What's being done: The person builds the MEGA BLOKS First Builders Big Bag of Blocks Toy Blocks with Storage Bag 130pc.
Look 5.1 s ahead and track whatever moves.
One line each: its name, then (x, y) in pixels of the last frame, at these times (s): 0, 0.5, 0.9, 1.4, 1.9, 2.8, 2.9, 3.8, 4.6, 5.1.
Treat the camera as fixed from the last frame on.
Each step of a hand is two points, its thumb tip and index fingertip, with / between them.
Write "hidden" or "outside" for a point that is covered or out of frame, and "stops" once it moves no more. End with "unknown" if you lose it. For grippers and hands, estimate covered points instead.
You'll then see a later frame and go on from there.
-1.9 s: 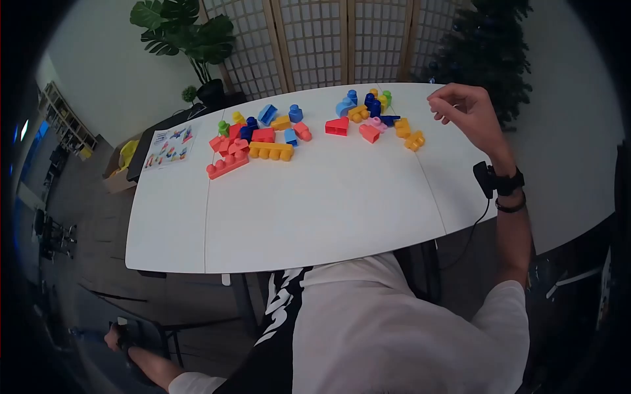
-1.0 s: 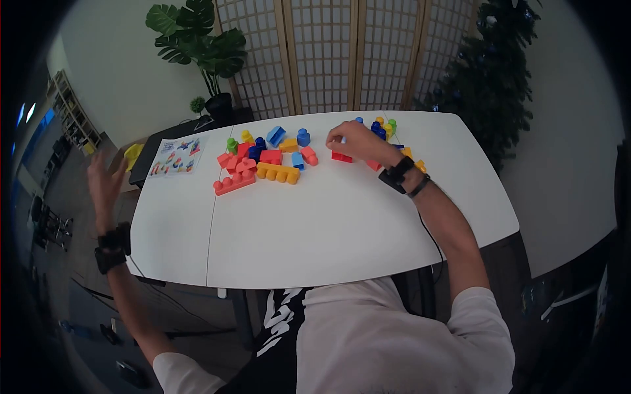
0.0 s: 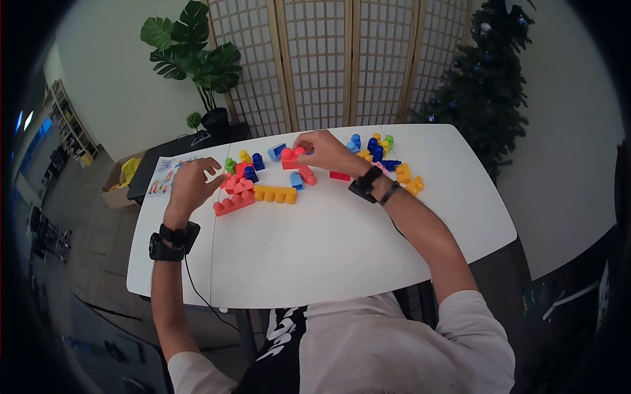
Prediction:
red two-stud block: (293, 159) (325, 207) (325, 207) (325, 207) (325, 207) (325, 207) (325, 207) (325, 207) (319, 201) (319, 203)
red sloped block: (339, 175) (339, 175) (339, 175) (339, 174) (294, 192) (304, 212) (304, 212) (295, 206) (297, 197) (298, 201)
red sloped block: (242, 168) (242, 168) (242, 168) (242, 168) (242, 168) (275, 133) (298, 137) (338, 196) stops
left hand: (222, 177)/(216, 167) (229, 181)/(224, 174) (238, 180)/(235, 171) (221, 175)/(220, 168) (229, 170)/(229, 166) (275, 147)/(261, 122) (296, 154)/(279, 126) (307, 215)/(303, 196) (307, 205)/(306, 188) (308, 210)/(307, 192)
right hand: (299, 158)/(297, 148) (338, 167)/(330, 156) (341, 158)/(347, 156) (347, 167)/(344, 163) (296, 195)/(294, 186) (300, 149)/(304, 132) (292, 150)/(295, 130) (341, 204)/(335, 191) (329, 202)/(326, 187) (331, 207)/(329, 194)

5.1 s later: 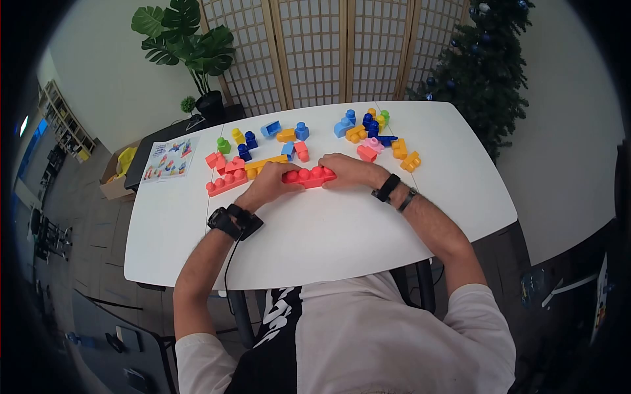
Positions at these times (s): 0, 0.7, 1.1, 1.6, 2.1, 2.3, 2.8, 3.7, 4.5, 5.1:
red two-stud block: (311, 177) (310, 178) (310, 180) (310, 180) (310, 180) (310, 180) (310, 180) (310, 180) (311, 195) (312, 193)
red sloped block: (291, 177) (292, 180) (287, 185) (287, 185) (287, 185) (287, 185) (287, 185) (287, 185) (290, 200) (291, 198)
red sloped block: (328, 174) (328, 174) (333, 175) (335, 178) (335, 178) (335, 178) (335, 178) (335, 178) (330, 190) (330, 188)
long red four-stud block: (227, 183) (227, 183) (227, 183) (227, 183) (229, 182) (230, 170) (308, 170) (310, 173) (312, 184) (313, 183)
left hand: (301, 187)/(300, 168) (304, 189)/(306, 163) (257, 148)/(251, 129) (218, 154)/(217, 147) (218, 191)/(217, 182) (220, 178)/(218, 167) (298, 175)/(301, 163) (302, 180)/(300, 169) (307, 192)/(303, 180) (309, 191)/(307, 176)
right hand: (325, 183)/(323, 170) (326, 184)/(321, 168) (333, 189)/(321, 157) (353, 158)/(346, 139) (394, 128)/(389, 122) (390, 131)/(387, 125) (329, 167)/(319, 151) (331, 172)/(323, 164) (332, 187)/(329, 178) (331, 188)/(326, 177)

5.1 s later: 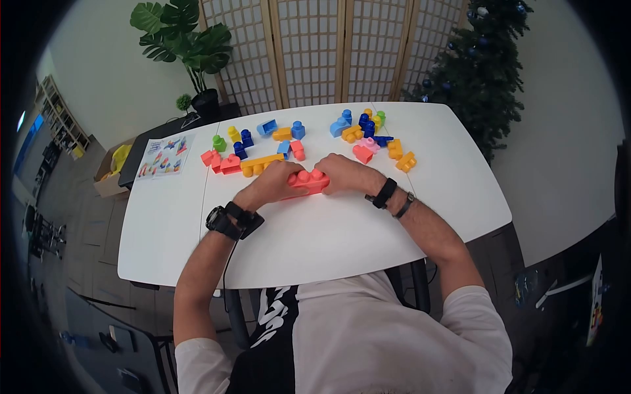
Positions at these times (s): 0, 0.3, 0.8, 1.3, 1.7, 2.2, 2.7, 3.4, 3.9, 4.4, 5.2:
red sloped block: (325, 187) (340, 183) stops
long yellow four-stud block: (261, 164) (261, 164) (261, 164) (261, 164) (261, 164) (261, 164) (288, 146) (309, 159) (308, 161) stops
left hand: (305, 189)/(303, 175) (305, 182)/(303, 167) (258, 166)/(261, 164) (263, 160)/(266, 156) (284, 157)/(302, 144) (250, 158)/(257, 143) (271, 161)/(271, 151) (288, 168)/(289, 161) (287, 170)/(289, 164) (284, 171)/(286, 159) (207, 151)/(205, 142)
right hand: (327, 187)/(322, 175) (320, 185)/(312, 156) (367, 146)/(365, 142) (372, 142)/(367, 137) (371, 141)/(364, 138) (386, 132)/(381, 129) (340, 148)/(331, 133) (328, 155)/(328, 152) (328, 157)/(328, 154) (330, 157)/(330, 153) (398, 125)/(393, 122)

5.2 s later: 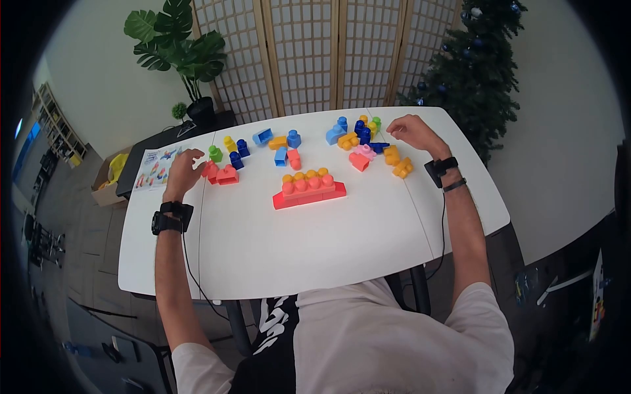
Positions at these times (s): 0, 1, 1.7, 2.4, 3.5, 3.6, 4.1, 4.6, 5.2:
small red one-stud block: (359, 162) (358, 166) (311, 154) (302, 170) stops
small red one-stud block: (212, 172) (212, 172) (212, 172) (212, 172) (212, 172) (212, 172) (212, 172) (198, 178) (241, 131)
left hand: (203, 162)/(200, 152) (287, 168)/(303, 163) (289, 172)/(292, 162) (292, 175)/(294, 164) (295, 173)/(292, 158) (294, 173)/(291, 158) (213, 142)/(202, 137) (203, 169)/(195, 166) (235, 128)/(236, 117)
right hand: (394, 131)/(389, 128) (350, 152)/(348, 146) (314, 148)/(309, 140) (305, 170)/(305, 163) (301, 164)/(300, 155) (301, 165)/(300, 155) (316, 128)/(321, 125) (321, 128)/(324, 128) (288, 132)/(287, 123)

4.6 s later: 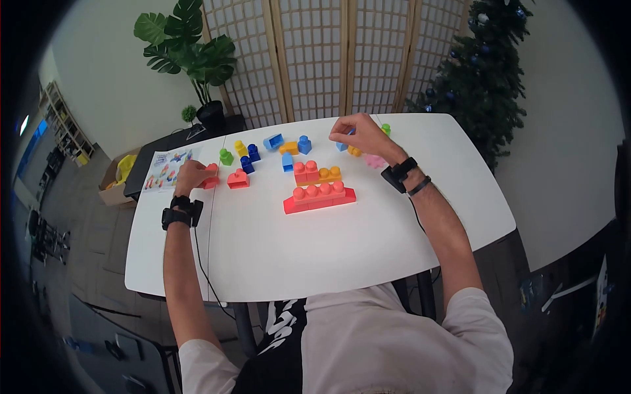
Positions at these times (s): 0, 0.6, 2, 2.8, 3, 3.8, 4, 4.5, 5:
small red one-stud block: (209, 181) (255, 136) (324, 170) stops
small red one-stud block: (212, 169) hidden (261, 121) (337, 153) (343, 152) (336, 167) stops
left hand: (213, 173)/(206, 169) (247, 133)/(249, 122) (261, 131)/(258, 117) (298, 176)/(298, 159) (297, 175)/(298, 158) (296, 177)/(298, 166) (296, 175)/(295, 159) (304, 200)/(300, 175) (305, 201)/(299, 176)
right hand: (332, 135)/(335, 134) (300, 138)/(299, 129) (301, 137)/(297, 115) (337, 161)/(334, 146) (346, 157)/(340, 143) (336, 176)/(329, 161) (332, 176)/(326, 153) (332, 197)/(323, 170) (333, 197)/(322, 171)

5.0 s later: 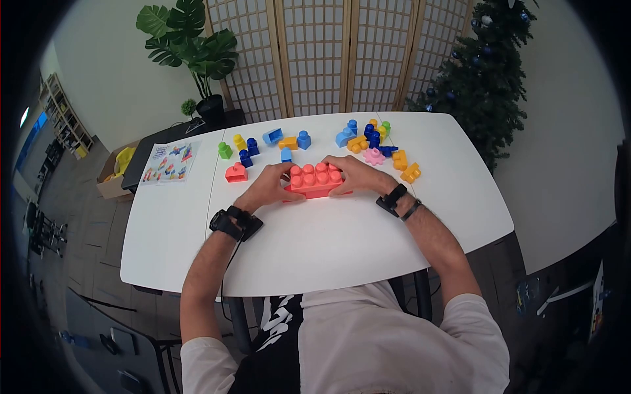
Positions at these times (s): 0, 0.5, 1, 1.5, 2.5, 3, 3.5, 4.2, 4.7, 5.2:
yellow two-stud block: (358, 144) (358, 144) (358, 144) (358, 144) (351, 149) (321, 150) (307, 173) stops
yellow two-stud block: (399, 160) (399, 160) (399, 160) (399, 160) (399, 160) (399, 160) (399, 160) (400, 155) (325, 160) (318, 172)
left hand: (303, 196)/(297, 171) (304, 196)/(298, 171) (304, 197)/(298, 173) (296, 191)/(292, 151) (312, 193)/(308, 167) (304, 194)/(303, 167) stops
right hand: (331, 193)/(321, 166) (331, 194)/(321, 166) (329, 195)/(323, 167) (327, 187)/(320, 152) (353, 154)/(355, 138) (325, 162)/(313, 138) (311, 188)/(301, 159) (399, 166)/(396, 140) (329, 163)/(324, 141) (320, 185)/(316, 159)

